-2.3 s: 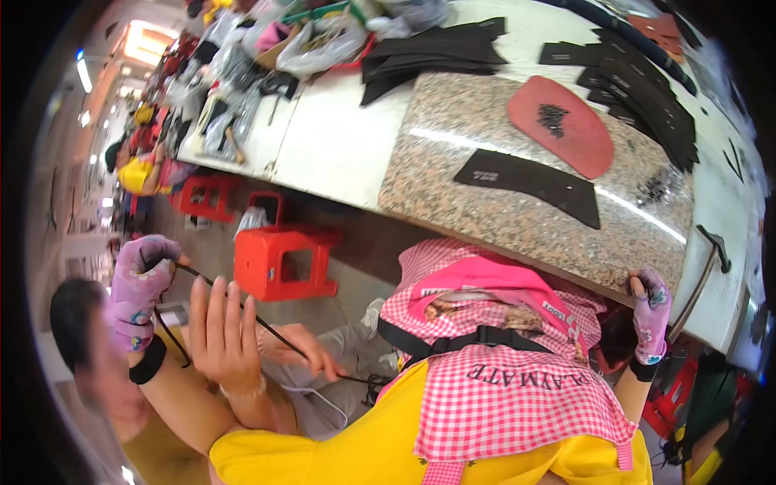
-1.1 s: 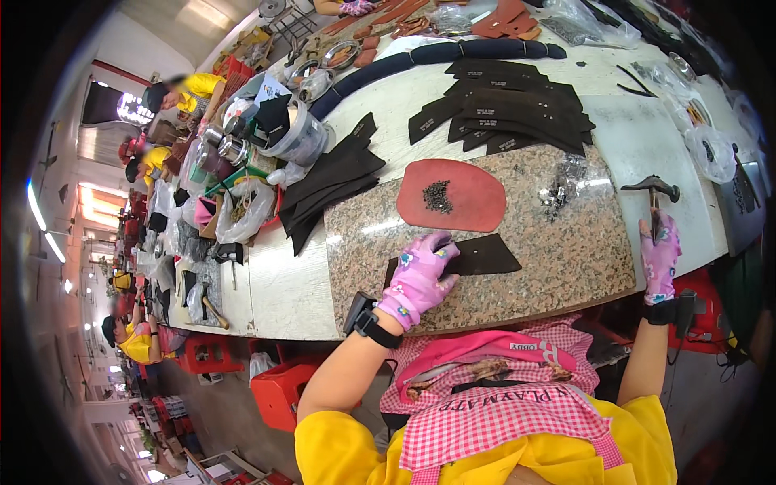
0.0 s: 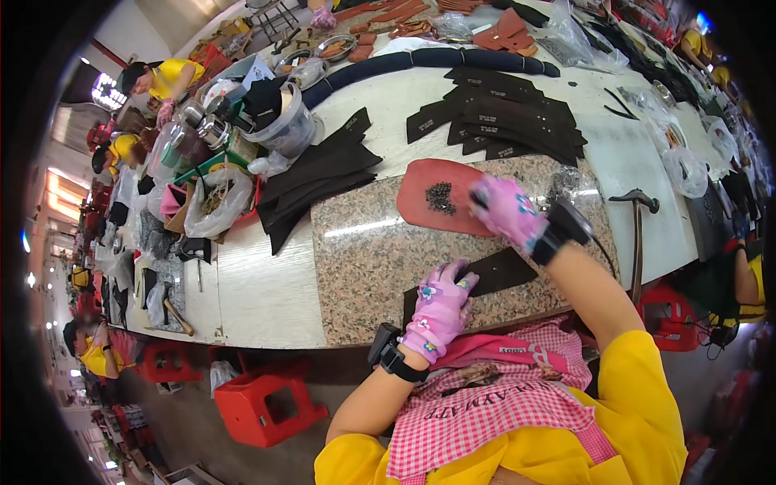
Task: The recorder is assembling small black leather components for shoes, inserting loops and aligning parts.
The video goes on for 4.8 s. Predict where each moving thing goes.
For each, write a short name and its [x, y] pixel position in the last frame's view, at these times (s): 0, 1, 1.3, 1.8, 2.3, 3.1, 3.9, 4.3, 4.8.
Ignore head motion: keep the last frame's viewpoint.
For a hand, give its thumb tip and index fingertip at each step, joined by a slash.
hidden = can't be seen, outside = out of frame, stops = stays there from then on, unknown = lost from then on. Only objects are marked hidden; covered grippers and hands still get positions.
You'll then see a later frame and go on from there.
claw hammer with wooden handle: [638, 233] [638, 233] [638, 233] [638, 233] [652, 224] [535, 287] [540, 295] [540, 288] [628, 238]
black leather shoe piece: [473, 279] [478, 282] [476, 282] [474, 280] [483, 291] [473, 294] [472, 294] [472, 294] [478, 291]
left hand: [468, 302]/[475, 275] [472, 302]/[480, 278] [472, 302]/[481, 278] [469, 303]/[476, 279] [472, 316]/[481, 291] [474, 323]/[481, 294] [473, 322]/[482, 292] [470, 320]/[480, 293] [476, 313]/[483, 292]
right hand: [473, 206]/[476, 201] [500, 275]/[498, 265] [500, 266]/[493, 258] [536, 255]/[535, 238] [649, 230]/[650, 234] [547, 311]/[543, 281] [547, 314]/[544, 292] [550, 310]/[546, 292] [630, 259]/[637, 236]

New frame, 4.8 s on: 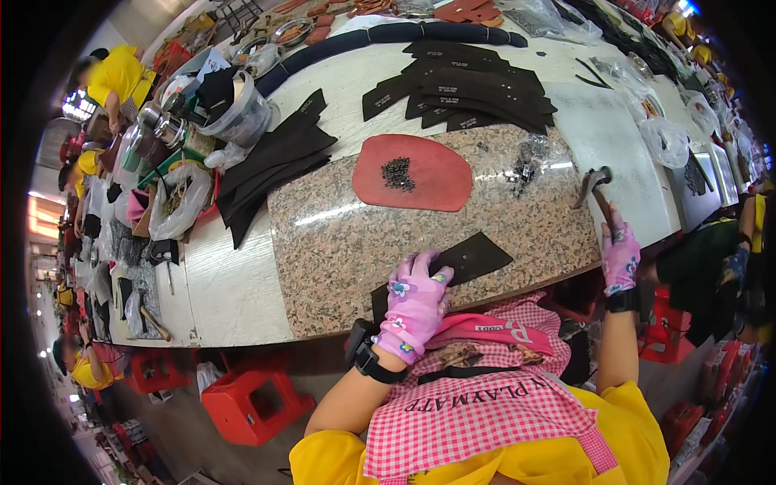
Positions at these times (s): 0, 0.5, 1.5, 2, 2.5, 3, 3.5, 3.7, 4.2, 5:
claw hammer with wooden handle: [603, 206] [597, 214] [597, 214] [597, 214] [597, 214] [614, 203] [506, 270] [508, 271] [503, 273] [607, 209]
right hand: [607, 228]/[613, 204] [481, 276]/[469, 261] [474, 270]/[473, 259] [476, 261]/[469, 255] [471, 258]/[463, 248] [614, 218]/[623, 217] [526, 293]/[520, 275] [528, 293]/[523, 276] [522, 296]/[516, 274] [612, 227]/[619, 212]

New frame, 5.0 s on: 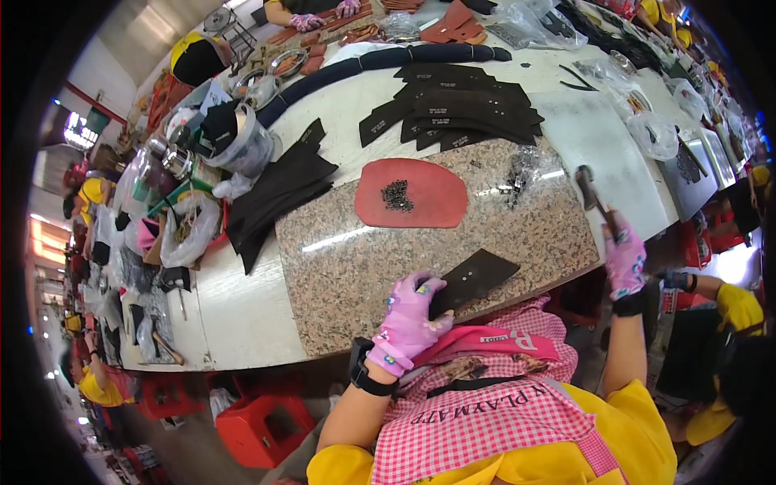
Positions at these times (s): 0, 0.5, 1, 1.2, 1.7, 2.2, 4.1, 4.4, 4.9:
black leather shoe piece: [456, 289] [440, 289] [449, 305] [470, 298] [469, 97] [473, 103] stops
black leather shoe piece: [274, 188] [274, 188] [274, 188] [274, 188] [274, 188] [285, 184] [467, 201] [484, 214] [442, 282]
left hand: [445, 314]/[443, 282] [426, 291]/[460, 275] [446, 311]/[469, 290] [466, 327]/[466, 283] [275, 285]/[264, 277] [260, 211]/[251, 192] [448, 264]/[439, 244] [455, 267]/[453, 254] [390, 263]/[386, 242]
right hand: [606, 226]/[611, 210] [470, 264]/[476, 234] [475, 289]/[489, 251] [495, 286]/[500, 249] [531, 114]/[516, 94] [532, 134]/[528, 117] [458, 249]/[457, 232] [459, 256]/[459, 235] [457, 271]/[456, 263]

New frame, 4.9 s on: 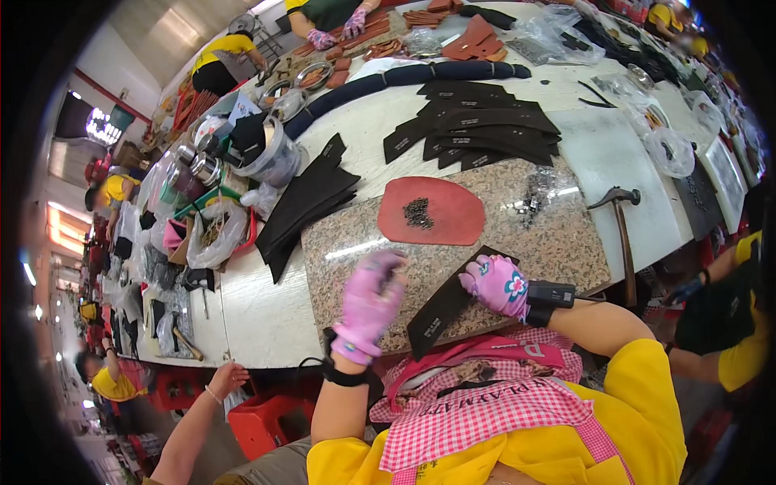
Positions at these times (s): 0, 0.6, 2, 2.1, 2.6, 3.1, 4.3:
red oval mat with rivets: [430, 211] [430, 211] [447, 218] [447, 219] stops
left hand: [404, 279]/[401, 260] [444, 321]/[459, 295] [459, 327]/[465, 297] stops
right hand: [470, 287]/[469, 279] [477, 282]/[480, 273] [469, 223]/[467, 219] [468, 224]/[467, 218] [475, 274]/[472, 261] [488, 294]/[487, 285] [479, 247]/[478, 240]

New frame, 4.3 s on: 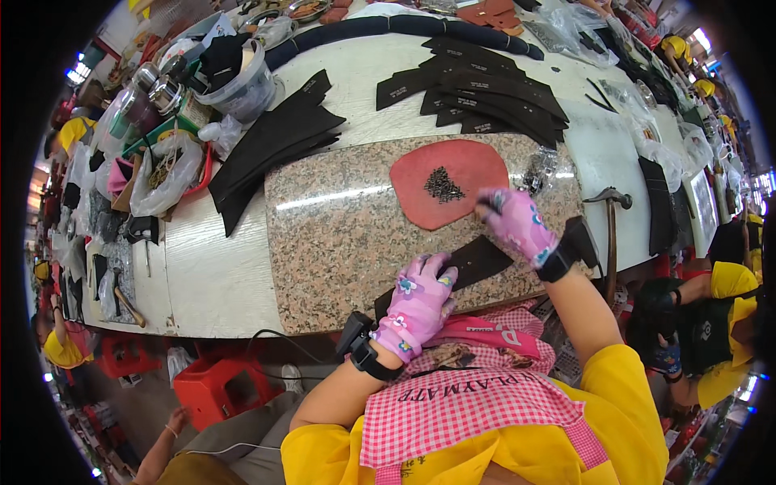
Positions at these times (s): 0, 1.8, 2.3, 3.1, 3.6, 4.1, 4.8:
claw hammer with wooden handle: [611, 230] [611, 230] [611, 230] [524, 271] [536, 285] [535, 276] [534, 289]
right hand: [475, 218]/[474, 211] [473, 262]/[468, 254] [548, 219]/[551, 209] [530, 299]/[530, 273] [522, 302]/[525, 284] stops

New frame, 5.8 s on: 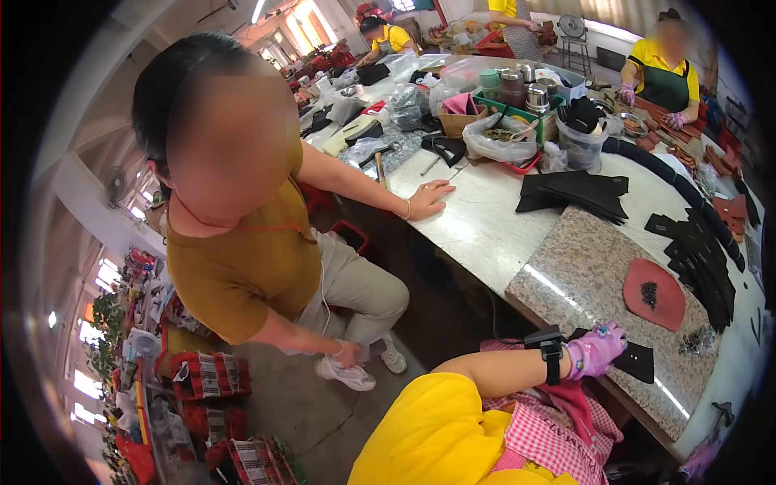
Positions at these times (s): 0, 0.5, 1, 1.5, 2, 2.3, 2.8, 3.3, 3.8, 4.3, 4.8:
claw hammer with wooden handle: [718, 430] [723, 417] [730, 399] [738, 374] stops
black leather shoe piece: [616, 353] [622, 367] [620, 369] [721, 280] [709, 273] stops
black leather shoe piece: [574, 189] [574, 189] [574, 189] [574, 189] [587, 195] [573, 188] [573, 193] [631, 312] [649, 326] [611, 341] [619, 351]
left hand: [606, 372]/[619, 348] [600, 385]/[619, 359] [597, 379]/[610, 359] [519, 224]/[516, 209] [567, 203]/[559, 186] [554, 198]/[543, 181] [539, 185]/[531, 173] [602, 315]/[604, 307] [619, 344]/[619, 329] [600, 293]/[604, 286] [596, 368]/[613, 361]
right hand: [709, 429]/[720, 423] [629, 392]/[647, 352] [635, 391]/[651, 360] [732, 327]/[751, 304] [715, 358]/[722, 347] [676, 366]/[681, 363] [677, 354]/[674, 357] [642, 336]/[645, 327] [626, 342]/[641, 333] [640, 351]/[647, 336] [646, 335]/[645, 334]

